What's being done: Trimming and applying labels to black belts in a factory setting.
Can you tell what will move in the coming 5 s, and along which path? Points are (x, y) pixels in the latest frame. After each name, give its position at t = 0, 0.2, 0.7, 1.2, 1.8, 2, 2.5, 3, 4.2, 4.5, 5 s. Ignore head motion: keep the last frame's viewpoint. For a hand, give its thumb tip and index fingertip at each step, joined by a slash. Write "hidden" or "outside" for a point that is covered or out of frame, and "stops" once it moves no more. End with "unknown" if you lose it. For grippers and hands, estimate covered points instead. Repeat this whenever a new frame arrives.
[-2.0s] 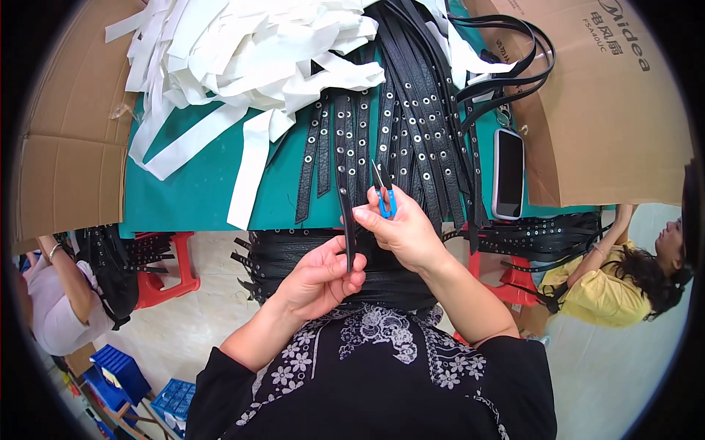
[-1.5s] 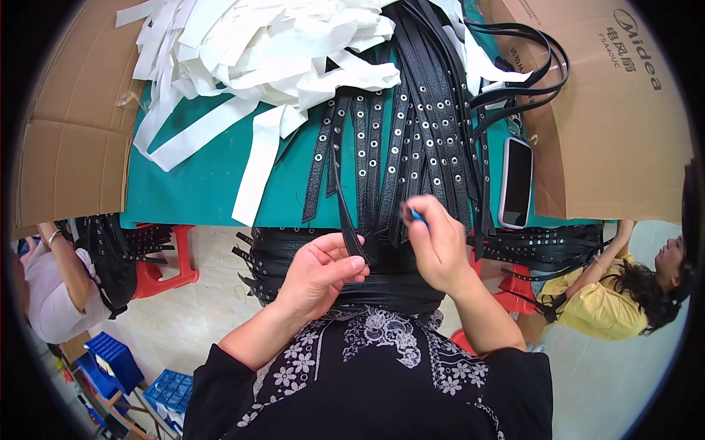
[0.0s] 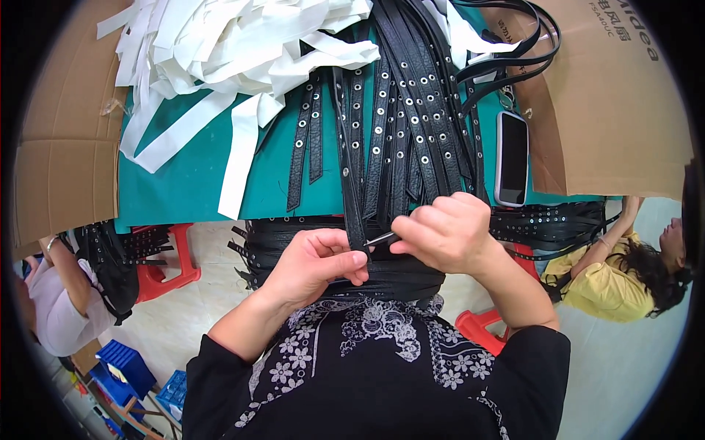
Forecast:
blue-handled thread snips: (388, 236) (420, 190) (405, 188) (395, 236) (388, 218) (385, 217) (417, 187) (376, 164) (405, 136) (433, 141) (408, 147)
black belt with eyelets: (348, 189) (354, 182) (355, 170) (352, 173) (354, 174) (354, 174) (352, 171) (344, 165) (349, 169) (346, 167) (356, 177)
left hand: (361, 253)/(365, 254) (355, 247)/(368, 260) (358, 253)/(360, 228) (358, 254)/(356, 218) (360, 260)/(358, 222) (358, 261)/(358, 221) (357, 262)/(363, 222) (319, 266)/(330, 246) (326, 235)/(345, 222) (325, 237)/(344, 223) (263, 297)/(268, 302)
right hand: (397, 242)/(408, 221) (394, 195)/(399, 192) (385, 184)/(395, 186) (402, 239)/(407, 224) (387, 225)/(397, 212) (385, 226)/(396, 208) (411, 195)/(412, 187) (346, 168)/(365, 163) (351, 160)/(376, 157) (398, 143)/(405, 156) (379, 143)/(396, 145)

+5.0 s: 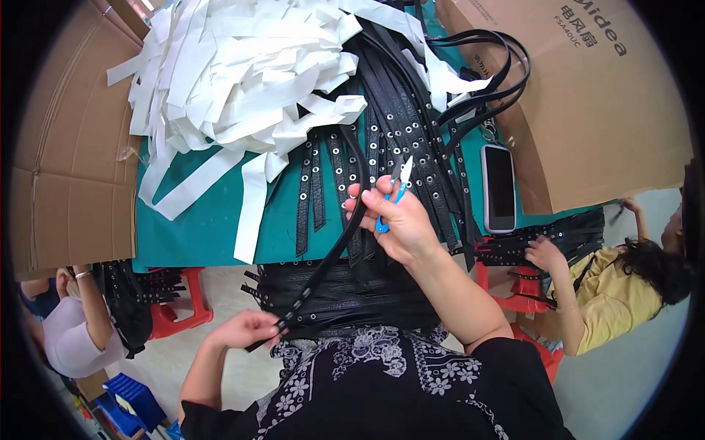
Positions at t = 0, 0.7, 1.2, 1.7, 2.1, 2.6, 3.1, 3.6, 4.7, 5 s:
blue-handled thread snips: (395, 192) (443, 226) (428, 255) (502, 303) (501, 303) (410, 266) (404, 248) (384, 250) (374, 235) (372, 238)
black belt with eyelets: (355, 222) (388, 249) (381, 272) (408, 310) (364, 309) hidden hidden hidden hidden hidden
black belt with eyelets: (305, 187) (305, 187) (305, 187) (305, 187) (305, 187) (304, 182) (344, 191) (345, 190) (339, 187) (338, 187)
left hand: (276, 333)/(281, 337) (360, 285)/(363, 255) (353, 296)/(361, 274) (394, 321)/(399, 312) (411, 304)/(411, 296) (304, 242)/(293, 235) (349, 247)/(348, 244) (352, 246)/(348, 245) (345, 252)/(340, 250) (343, 254)/(337, 251)
right hand: (370, 192)/(385, 192) (413, 223)/(429, 229) (434, 230)/(442, 228) (507, 294)/(508, 291) (488, 305)/(491, 305) (391, 276)/(399, 266) (405, 258)/(411, 240) (391, 258)/(392, 242) (383, 242)/(384, 226) (382, 243)/(381, 228)

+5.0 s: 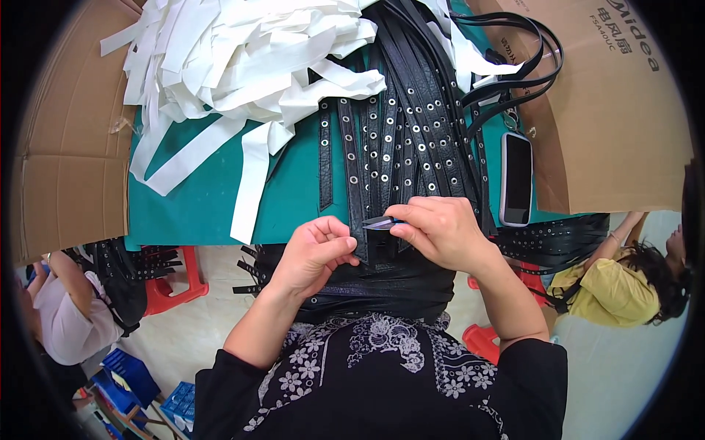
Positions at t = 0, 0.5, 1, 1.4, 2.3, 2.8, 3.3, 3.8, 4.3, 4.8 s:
blue-handled thread snips: (386, 223) (386, 220) (381, 225) (381, 224) (383, 230) (383, 225) (378, 193) (402, 242) (379, 244) (376, 242)
left hand: (352, 239)/(346, 235) (351, 241)/(345, 237) (351, 242)/(343, 237) (347, 240)/(342, 237) (348, 241)/(342, 237) (350, 242)/(342, 237) (347, 253)/(359, 243) (356, 261)/(359, 247) (352, 262)/(354, 254) (349, 261)/(352, 255)
right hand: (397, 230)/(395, 213) (395, 228)/(396, 212) (391, 231)/(394, 216) (392, 230)/(391, 213) (391, 239)/(395, 221) (392, 233)/(393, 215) (354, 199)/(354, 210) (399, 247)/(410, 222) (382, 257)/(393, 231) (382, 254)/(390, 231)

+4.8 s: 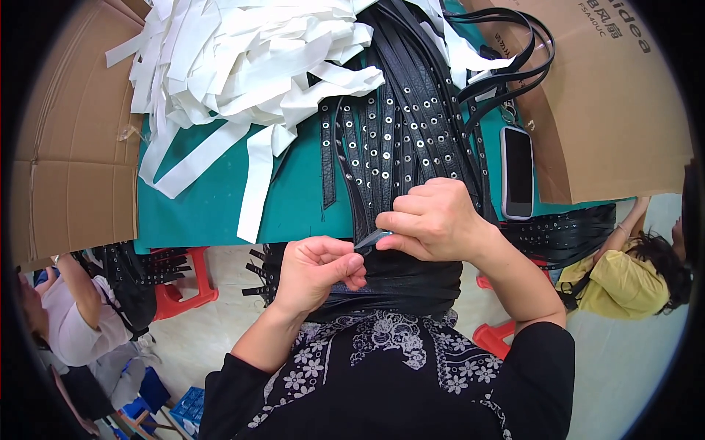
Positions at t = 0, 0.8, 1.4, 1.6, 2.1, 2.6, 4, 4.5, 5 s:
blue-handled thread snips: (377, 236) (385, 217) (382, 228) (375, 245) (413, 152) (425, 193) (468, 240) (412, 240) (396, 234)
black belt with eyelets: (346, 170) (341, 168) (344, 168) (338, 161) (375, 180) (372, 219) hidden hidden hidden
black belt with eyelets: (327, 155) (327, 155) (327, 155) (327, 155) (327, 155) (327, 155) (327, 155) (338, 146) (350, 160)
left hand: (352, 255)/(354, 250) (336, 254)/(344, 258) (322, 200)/(336, 195) (335, 190)/(354, 188) (315, 302)/(313, 298) (341, 246)/(336, 220) (349, 213)/(338, 212) (346, 179)/(341, 195) (366, 195)/(373, 212)
right hand: (383, 247)/(390, 225) (358, 231)/(358, 231) (358, 241)/(367, 238) (356, 249)/(364, 253) (386, 153)/(399, 156) (389, 195)/(408, 201) (450, 233)/(461, 235) (395, 245)/(414, 235) (405, 242)/(407, 223)

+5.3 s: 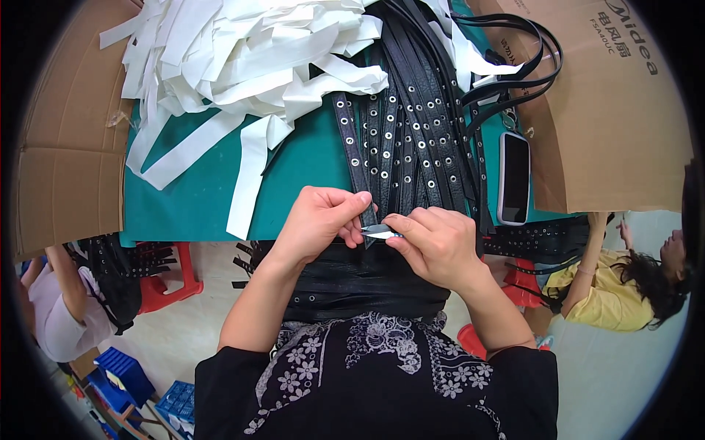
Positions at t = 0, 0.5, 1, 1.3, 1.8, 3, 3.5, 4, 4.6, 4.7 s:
blue-handled thread snips: (384, 231) (384, 231) (403, 236) (410, 235) (401, 231) (396, 213) (384, 209) (393, 203) stops
left hand: (367, 194)/(371, 214) (367, 192)/(372, 213) (370, 191)/(366, 216) (369, 189)/(371, 210) (358, 208)/(353, 213) (355, 210)/(356, 213) stops
right hand: (393, 239)/(394, 220) (395, 239)/(395, 221) (373, 253)/(399, 227) (384, 232)/(388, 229) (406, 236)/(408, 217) (399, 222)/(402, 207) (391, 217)/(394, 200) (395, 211)/(400, 194) stops

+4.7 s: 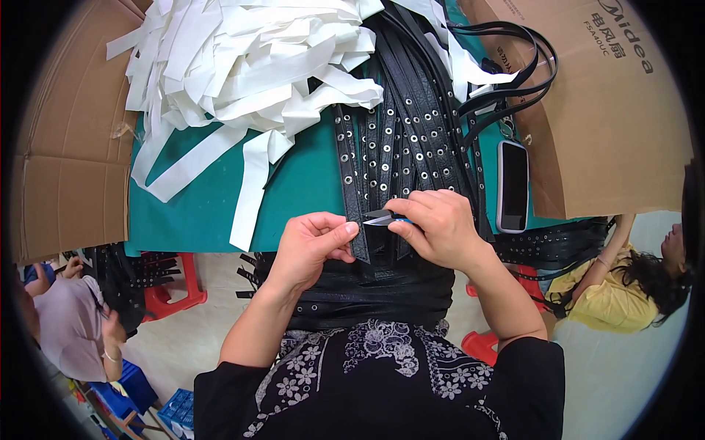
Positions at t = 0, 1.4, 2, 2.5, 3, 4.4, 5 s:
blue-handled thread snips: (388, 218) (382, 220) (386, 219) (384, 218) (382, 217) (381, 220) (404, 200)

